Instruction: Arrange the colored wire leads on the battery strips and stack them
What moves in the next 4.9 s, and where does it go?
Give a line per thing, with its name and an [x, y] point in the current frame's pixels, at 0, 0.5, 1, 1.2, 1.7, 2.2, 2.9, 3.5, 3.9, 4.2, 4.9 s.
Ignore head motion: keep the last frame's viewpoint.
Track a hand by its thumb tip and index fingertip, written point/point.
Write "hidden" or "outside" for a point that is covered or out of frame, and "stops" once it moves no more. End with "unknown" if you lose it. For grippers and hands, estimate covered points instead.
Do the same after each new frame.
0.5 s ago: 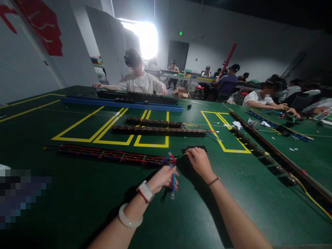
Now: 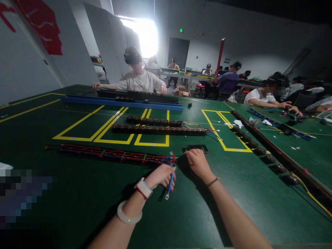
left hand: [179, 166]/[176, 179] [180, 170]/[178, 176] [179, 167]/[180, 174] [178, 168]/[182, 173] [181, 167]/[182, 170] [181, 168]/[183, 172] [182, 169]/[183, 174] [181, 169]/[182, 173] [179, 168]/[181, 172] [181, 168]/[181, 173] [182, 167]/[182, 175]
right hand: [189, 156]/[184, 154] [168, 156]/[165, 149] [186, 164]/[181, 153] [186, 167]/[183, 157] [186, 169]/[185, 166] [185, 170]/[183, 168] [180, 151]/[180, 152] [189, 164]/[182, 160] [189, 157]/[184, 159] [165, 144]/[167, 148] [187, 148]/[185, 145]

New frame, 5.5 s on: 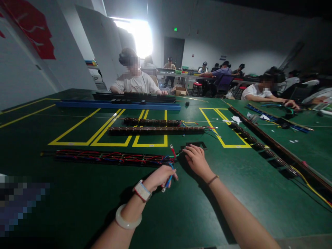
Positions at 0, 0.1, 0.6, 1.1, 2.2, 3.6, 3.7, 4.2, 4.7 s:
left hand: [179, 169]/[179, 180] [178, 171]/[176, 183] [177, 165]/[174, 178] [181, 171]/[180, 177] [181, 168]/[182, 170] [181, 166]/[182, 174] [182, 168]/[182, 176] [181, 168]/[180, 177] [178, 164]/[184, 172]
right hand: [188, 156]/[183, 151] [188, 156]/[183, 151] [189, 152]/[185, 148] [179, 147]/[180, 142] [189, 173]/[185, 165] [186, 156]/[183, 158] [185, 154]/[183, 157] [186, 157]/[182, 157] [185, 171]/[181, 168]

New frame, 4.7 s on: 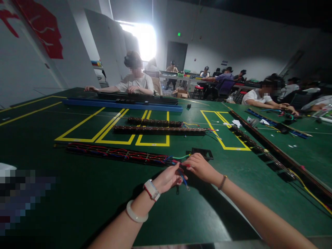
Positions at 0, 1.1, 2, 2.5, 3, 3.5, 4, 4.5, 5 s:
left hand: [180, 163]/[185, 170] [181, 166]/[181, 173] [183, 167]/[181, 174] [182, 167]/[182, 174] [183, 166]/[186, 168] [185, 167]/[185, 169] [186, 168]/[185, 169] [184, 166]/[186, 174] [183, 165]/[183, 173]
right hand: [186, 169]/[183, 167] [189, 154]/[187, 152] [176, 156]/[176, 149] [187, 159]/[185, 153] [186, 166]/[187, 164] [185, 170]/[186, 170] [189, 165]/[188, 165] [184, 157]/[183, 158] [185, 154]/[182, 154]

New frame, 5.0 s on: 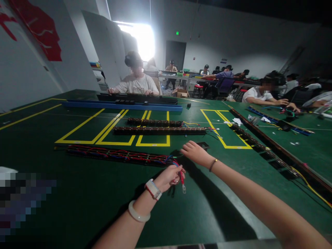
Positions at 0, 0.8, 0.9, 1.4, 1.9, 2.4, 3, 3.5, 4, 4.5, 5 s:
left hand: [184, 165]/[184, 173] [182, 167]/[184, 171] [183, 166]/[184, 170] [183, 166]/[183, 171] [181, 169]/[177, 178] [186, 170]/[182, 176] [183, 169]/[185, 173] [185, 168]/[186, 169] [186, 170]/[188, 169] [187, 169]/[187, 172] [186, 169]/[186, 176]
right hand: [186, 154]/[183, 153] [171, 149]/[175, 152] [167, 151]/[169, 153] [189, 150]/[186, 152] [189, 157]/[187, 156] [179, 159]/[179, 149] [189, 163]/[186, 154] [189, 168]/[189, 163] [188, 168]/[189, 169] [189, 159]/[188, 160] [183, 152]/[182, 155]

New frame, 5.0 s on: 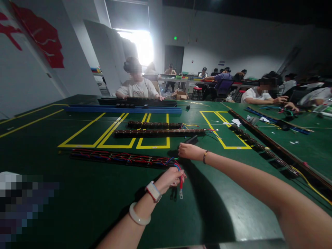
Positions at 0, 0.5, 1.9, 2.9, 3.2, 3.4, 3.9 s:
black battery strip with red and blue wire leads: [125, 158] [125, 157] [124, 157] [126, 159] [129, 157] [142, 151] [152, 142]
left hand: [186, 170]/[186, 177] [185, 168]/[185, 171] [184, 167]/[184, 173] [142, 163]/[140, 149] [136, 163]/[137, 147] [143, 156]/[144, 142] [154, 144]/[153, 134]
right hand: [183, 153]/[182, 156] [191, 169]/[186, 167] [192, 154]/[188, 155] [171, 168]/[171, 157] [180, 158]/[182, 158] [189, 151]/[192, 150] [182, 158]/[178, 152]

